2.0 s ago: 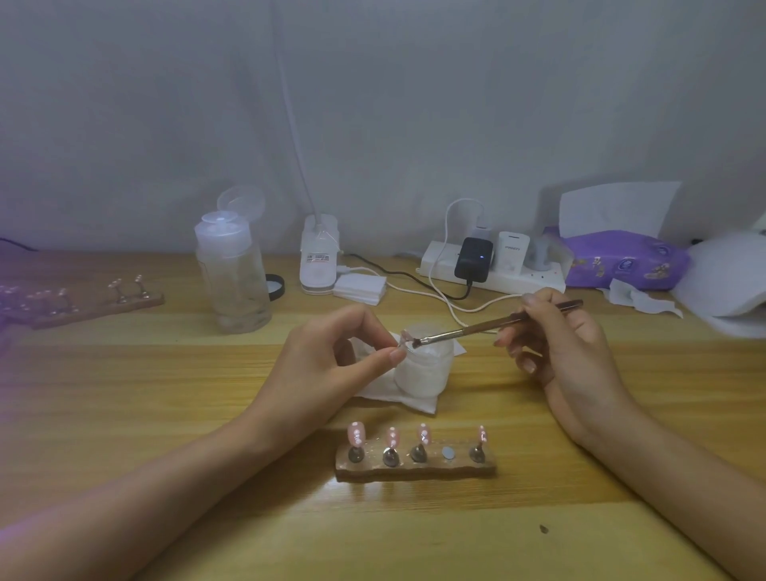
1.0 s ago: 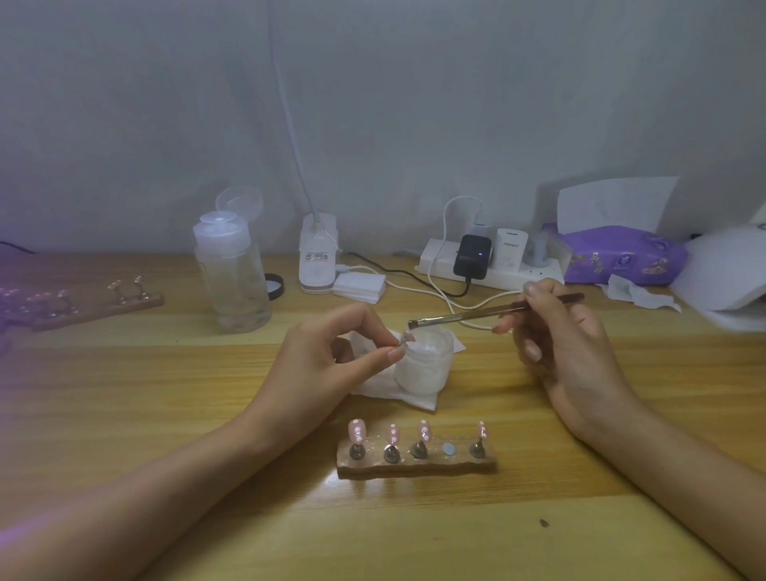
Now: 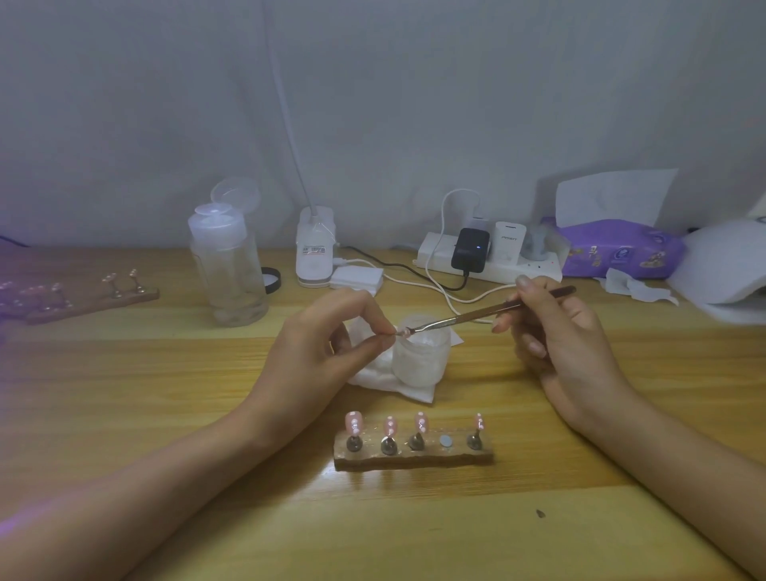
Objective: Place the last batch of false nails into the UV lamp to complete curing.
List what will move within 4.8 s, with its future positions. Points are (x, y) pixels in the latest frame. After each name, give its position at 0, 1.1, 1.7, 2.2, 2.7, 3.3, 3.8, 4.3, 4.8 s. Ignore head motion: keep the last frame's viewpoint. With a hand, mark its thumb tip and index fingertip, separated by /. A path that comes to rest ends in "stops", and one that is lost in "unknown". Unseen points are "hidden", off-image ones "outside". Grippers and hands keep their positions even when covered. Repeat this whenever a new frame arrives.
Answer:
brown nail brush: (491, 310) (487, 308) (491, 310) (489, 310) (504, 307) (510, 307) (509, 306) (509, 286) (516, 289)
pink false nail on metal peg: (401, 333) (399, 333) (401, 334) (398, 332) (381, 305) hidden hidden (444, 430) (444, 430)
pink false nail on metal peg: (476, 434) (476, 434) (476, 434) (476, 434) (476, 434) (476, 434) (476, 426) (495, 297) (382, 294)
left hand: (390, 342)/(385, 341) (388, 342)/(384, 342) (388, 343)/(384, 342) (389, 343)/(382, 348) (375, 317)/(378, 319) (484, 453)/(473, 434) (494, 442)/(481, 418) (485, 302)/(481, 307) (381, 304)/(386, 302)
right hand: (519, 275)/(512, 298) (513, 275)/(510, 297) (517, 274)/(509, 299) (515, 274)/(510, 299) (531, 275)/(523, 299) (534, 275)/(524, 300) (537, 274)/(528, 300) (504, 260)/(499, 296) (549, 251)/(535, 277)

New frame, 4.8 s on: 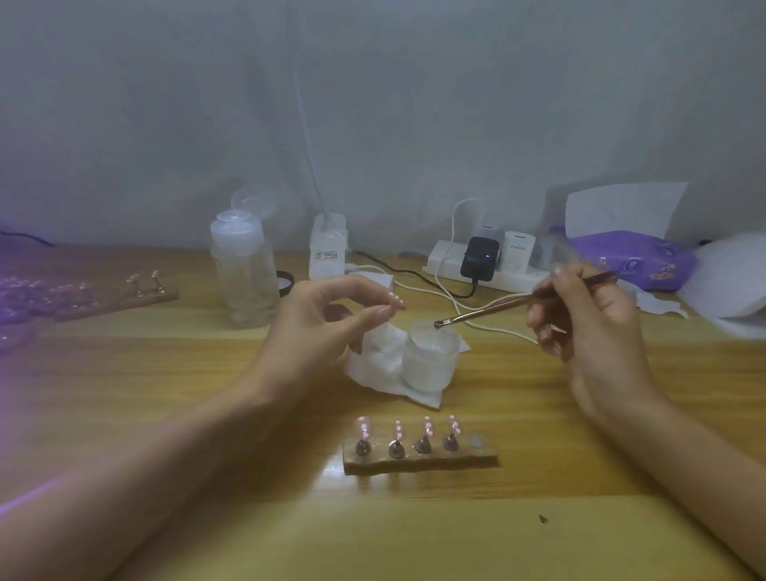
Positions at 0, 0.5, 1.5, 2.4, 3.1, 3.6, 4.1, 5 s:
brown nail brush: (525, 300) (506, 312) (497, 319) (504, 314) (528, 314) (563, 307) (536, 378) (506, 383)
pink false nail on metal peg: (395, 302) (410, 335) (408, 336) (411, 334) (411, 335) (412, 335) (407, 327) (434, 332)
left hand: (394, 311)/(398, 310) (411, 340)/(400, 339) (401, 340)/(394, 341) (409, 339)/(399, 341) (407, 339)/(397, 341) (404, 342)/(395, 346) (409, 334)/(401, 328) (420, 340)/(399, 311)
right hand: (558, 264)/(544, 288) (538, 285)/(527, 305) (525, 289)/(518, 311) (531, 286)/(524, 310) (554, 272)/(550, 297) (581, 282)/(573, 291) (534, 388)/(505, 377) (421, 348)/(421, 341)

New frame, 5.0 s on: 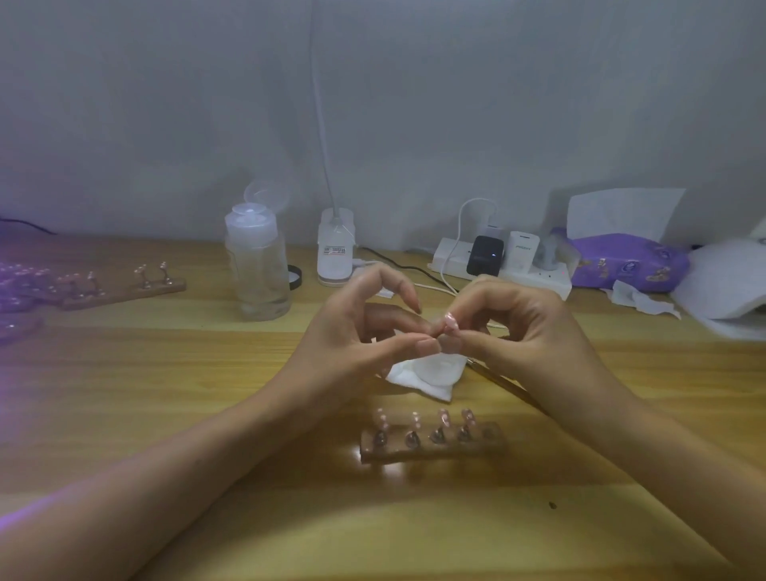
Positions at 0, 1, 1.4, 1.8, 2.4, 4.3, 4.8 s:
pink false nail on metal peg: (466, 426) (552, 416) outside (757, 346) (757, 346) hidden hidden
pink false nail on metal peg: (449, 327) (565, 414) outside (756, 363) (756, 363) hidden hidden
wooden holder with pink false nails: (433, 444) (511, 429) (735, 353) (726, 344) (726, 344) hidden hidden
left hand: (440, 334)/(418, 306) (333, 254)/(378, 282) (698, 426)/(683, 420) (723, 428)/(703, 357) (717, 430)/(678, 354) (726, 431)/(680, 359) (703, 432)/(676, 360)
right hand: (442, 342)/(440, 335) (562, 446)/(559, 418) (756, 371)/outside outside outside outside outside

